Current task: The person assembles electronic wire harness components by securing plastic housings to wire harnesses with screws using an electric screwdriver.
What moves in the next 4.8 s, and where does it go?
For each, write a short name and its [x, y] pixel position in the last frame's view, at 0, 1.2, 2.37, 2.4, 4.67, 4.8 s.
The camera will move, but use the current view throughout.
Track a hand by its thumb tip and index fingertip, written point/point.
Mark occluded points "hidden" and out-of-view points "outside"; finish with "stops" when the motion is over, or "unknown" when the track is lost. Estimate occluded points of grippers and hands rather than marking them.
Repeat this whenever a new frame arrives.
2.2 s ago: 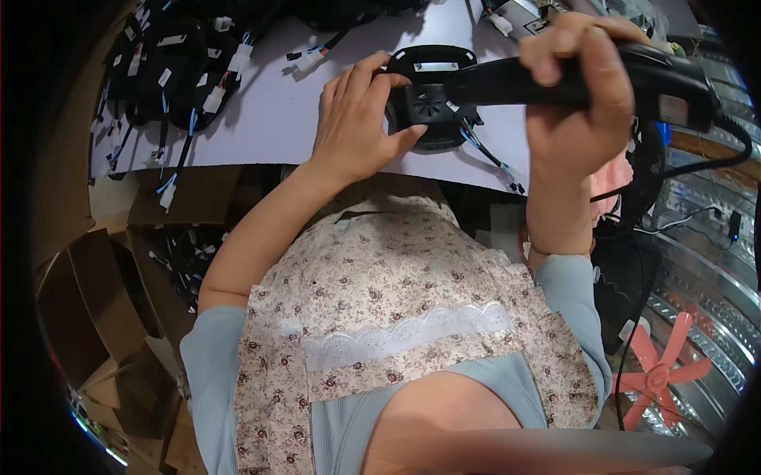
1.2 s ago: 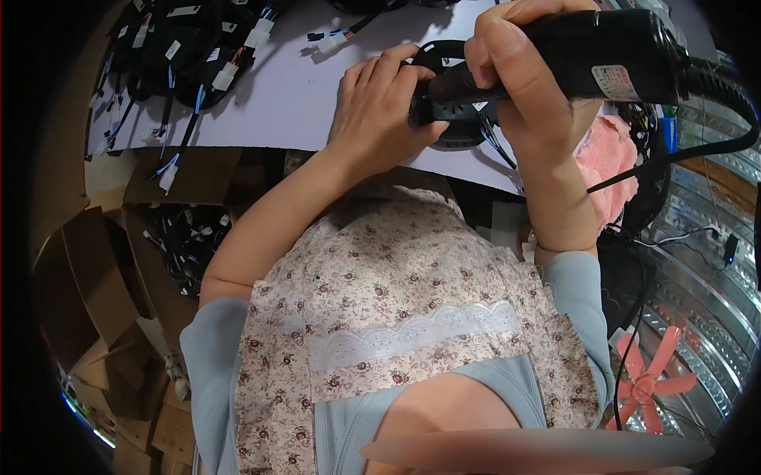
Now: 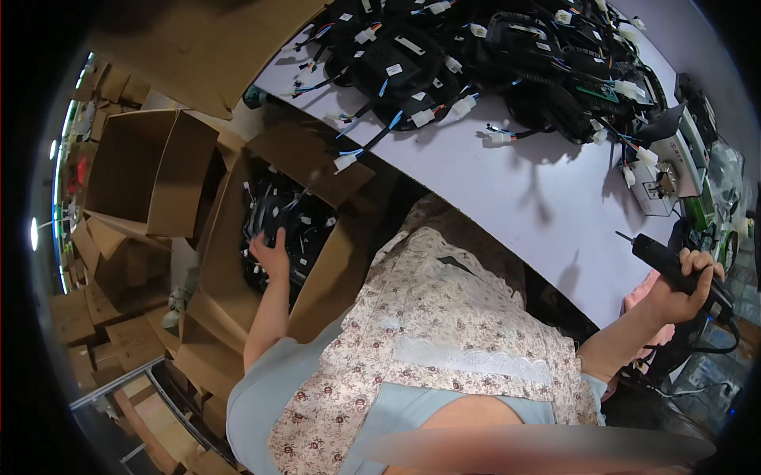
black corded electric screwdriver: [678, 271] [712, 223] [660, 270] [657, 264] [651, 247] [659, 250]
black plastic housing with wire harness: [400, 63] [394, 78] [543, 190] [539, 188] [538, 194] [539, 195]
left hand: [282, 228]/[260, 230] [399, 81]/[386, 48] [539, 196]/[551, 179] [538, 197]/[549, 180] [530, 218]/[556, 189] [532, 221]/[556, 190]
right hand: [706, 274]/[712, 267] [716, 202]/[720, 208] [681, 260]/[689, 249] [678, 256]/[686, 244] [633, 211]/[648, 206] [617, 223]/[630, 216]

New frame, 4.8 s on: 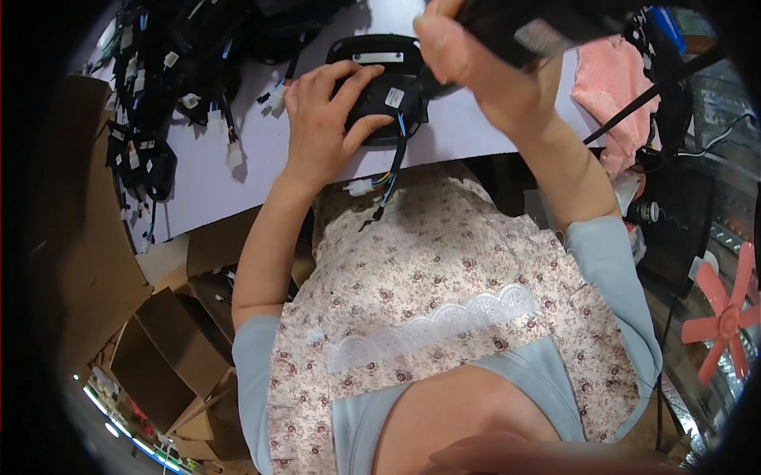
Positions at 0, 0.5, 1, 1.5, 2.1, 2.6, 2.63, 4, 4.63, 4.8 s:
black corded electric screwdriver: [529, 26] outside outside [605, 35] [529, 30] [540, 32] [540, 32] [463, 20] [473, 33] [500, 33]
black plastic housing with wire harness: [377, 89] [425, 87] [449, 77] [449, 81] [456, 80] [445, 83] stops
left hand: [387, 122]/[377, 73] [431, 120]/[416, 67] [451, 108]/[427, 64] [438, 112]/[419, 67] [445, 112]/[425, 68] [433, 99]/[421, 77] [431, 98]/[421, 78] [442, 116]/[421, 70] stops

